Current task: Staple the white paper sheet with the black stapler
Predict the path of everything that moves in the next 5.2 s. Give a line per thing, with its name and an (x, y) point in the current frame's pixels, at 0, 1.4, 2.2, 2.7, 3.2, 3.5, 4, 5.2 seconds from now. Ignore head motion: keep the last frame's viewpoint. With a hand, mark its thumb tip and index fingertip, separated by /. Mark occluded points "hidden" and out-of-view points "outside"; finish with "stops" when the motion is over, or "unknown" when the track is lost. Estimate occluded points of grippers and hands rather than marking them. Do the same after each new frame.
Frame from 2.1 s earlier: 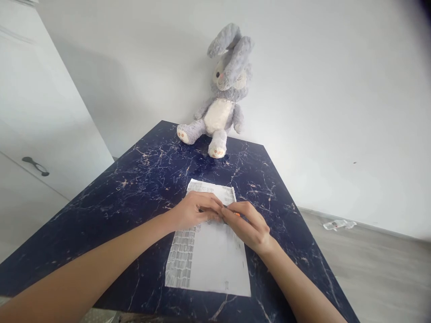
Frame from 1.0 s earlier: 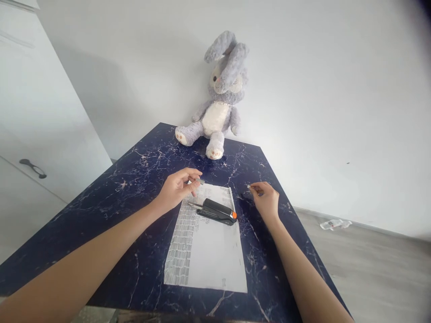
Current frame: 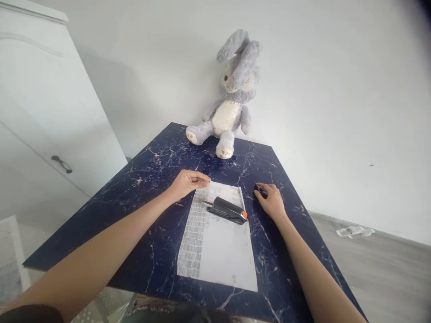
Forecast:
left hand: (209, 185)/(209, 181) (206, 196)/(206, 194) (204, 206)/(207, 203) (200, 208)/(207, 203) (200, 201)/(205, 198) (212, 200)/(214, 199) (202, 180)/(187, 186) (140, 148)/(138, 163)
right hand: (256, 191)/(256, 185) (260, 192)/(259, 183) (260, 192)/(256, 185) (260, 192)/(256, 186) (257, 187)/(254, 185) (223, 212)/(225, 210) (228, 215)/(221, 202) (207, 182)/(211, 171)

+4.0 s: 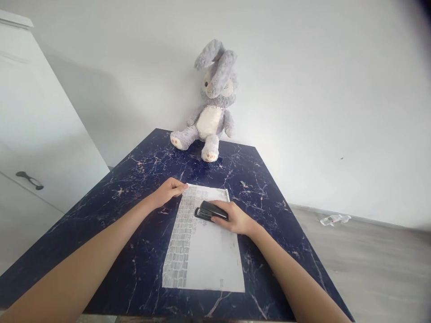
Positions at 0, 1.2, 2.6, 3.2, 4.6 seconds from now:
left hand: (187, 187)/(171, 194) (118, 159)/(118, 174) (139, 167)/(133, 177) (171, 174)/(158, 186) (193, 196)/(197, 195)
right hand: (213, 220)/(206, 207) (193, 188)/(197, 175) (204, 206)/(192, 201) (209, 206)/(214, 210) (215, 186)/(209, 178)

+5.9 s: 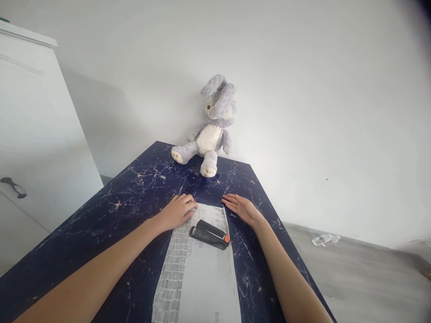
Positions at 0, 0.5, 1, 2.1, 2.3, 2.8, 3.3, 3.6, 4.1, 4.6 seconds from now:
black stapler with orange button: (209, 234) (209, 234) (206, 230) (231, 206) (233, 207) (236, 209) (240, 215) (239, 226) (234, 228) (234, 230)
white printed paper sheet: (199, 266) (199, 266) (199, 266) (190, 247) stops
left hand: (194, 211)/(197, 210) (194, 211)/(197, 211) (190, 208)/(190, 209) (193, 225)/(209, 227) (193, 225)/(208, 229) (190, 225)/(209, 230) (196, 230)/(210, 230) (208, 256)/(221, 240) (209, 260)/(223, 241) unknown
right hand: (239, 194)/(235, 194) (237, 195)/(233, 197) (208, 235)/(208, 232) (236, 194)/(228, 201) (230, 201)/(229, 202) (230, 210)/(232, 210) (234, 217)/(237, 219) (235, 235)/(236, 233) (231, 237)/(233, 235) (231, 238)/(233, 236)

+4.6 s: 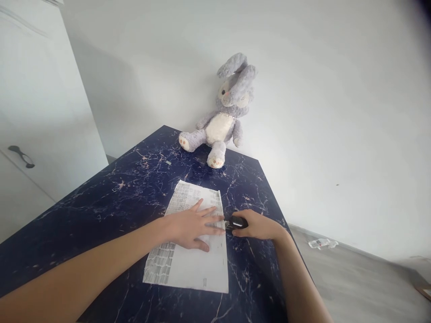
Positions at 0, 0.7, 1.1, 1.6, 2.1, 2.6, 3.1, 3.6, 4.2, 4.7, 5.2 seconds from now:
black stapler with orange button: (236, 223) (231, 223) (229, 224) (228, 224) (227, 225) (225, 227) (225, 224) (234, 226) (233, 213) (218, 222) (215, 226)
right hand: (234, 232)/(237, 230) (232, 236)/(232, 232) (231, 239)/(231, 232) (229, 237)/(229, 232) (228, 238)/(224, 232) (225, 239)/(220, 232) (221, 239)/(222, 233) (238, 241)/(232, 231) (226, 221)/(225, 217) (223, 230)/(219, 228) (221, 233)/(216, 231)

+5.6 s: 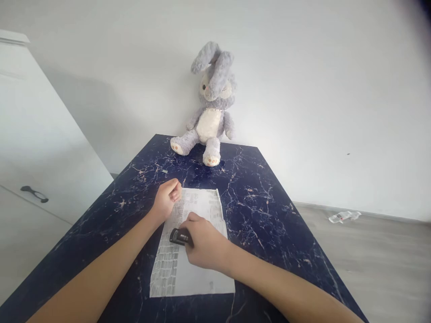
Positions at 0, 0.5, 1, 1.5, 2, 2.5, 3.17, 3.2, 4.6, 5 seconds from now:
black stapler with orange button: (181, 237) (210, 217) (216, 222) (214, 220) (212, 201) (215, 217) (217, 215) (217, 215) (216, 209) (220, 208)
white printed paper sheet: (194, 243) (218, 230) stops
small silver staple strip: hidden hidden hidden hidden hidden hidden (245, 185) (251, 186) (260, 190) (260, 190)
left hand: (179, 181)/(177, 192) (186, 185)/(187, 194) (193, 202)/(202, 199) (189, 190)/(195, 191) (201, 194)/(203, 192) (205, 209)/(211, 196) (166, 179)/(167, 178) (160, 176)/(162, 176) (199, 196)/(201, 195) (203, 209)/(206, 206)
right hand: (191, 247)/(184, 245) (213, 226)/(210, 214) (233, 232)/(215, 220) (217, 227)/(204, 215) (222, 210)/(206, 196) (215, 210)/(214, 192) (247, 189)/(246, 185) (252, 186)/(252, 183) (219, 219)/(215, 209) (223, 216)/(217, 205)

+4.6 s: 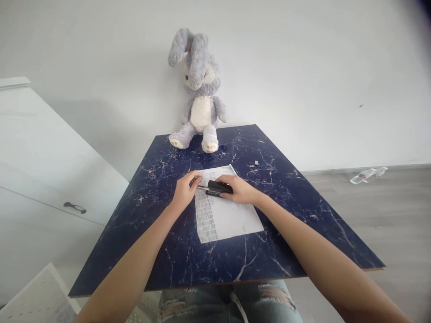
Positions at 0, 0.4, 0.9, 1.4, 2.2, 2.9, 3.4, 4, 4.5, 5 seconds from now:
black stapler with orange button: (220, 188) (223, 187) (222, 187) (223, 187) (222, 186) (222, 187) (223, 186) (219, 199) (255, 172) (240, 185)
white printed paper sheet: (224, 205) (224, 205) (224, 205) (224, 205) (224, 205) (224, 205) (224, 205) (224, 205) (216, 206) (210, 207)
left hand: (201, 180)/(202, 179) (207, 190)/(209, 187) (207, 191)/(209, 188) (208, 191)/(209, 188) (204, 183)/(204, 183) (206, 189)/(208, 186) (206, 191)/(208, 190) (213, 213)/(211, 195) (211, 201)/(215, 197) (220, 211)/(231, 196)
right hand: (222, 195)/(216, 188) (226, 193)/(219, 184) (226, 192)/(219, 184) (226, 192)/(218, 183) (225, 192)/(218, 184) (225, 192)/(218, 184) (224, 192)/(217, 184) (217, 207)/(210, 198) (253, 173)/(251, 167) (236, 192)/(233, 186)

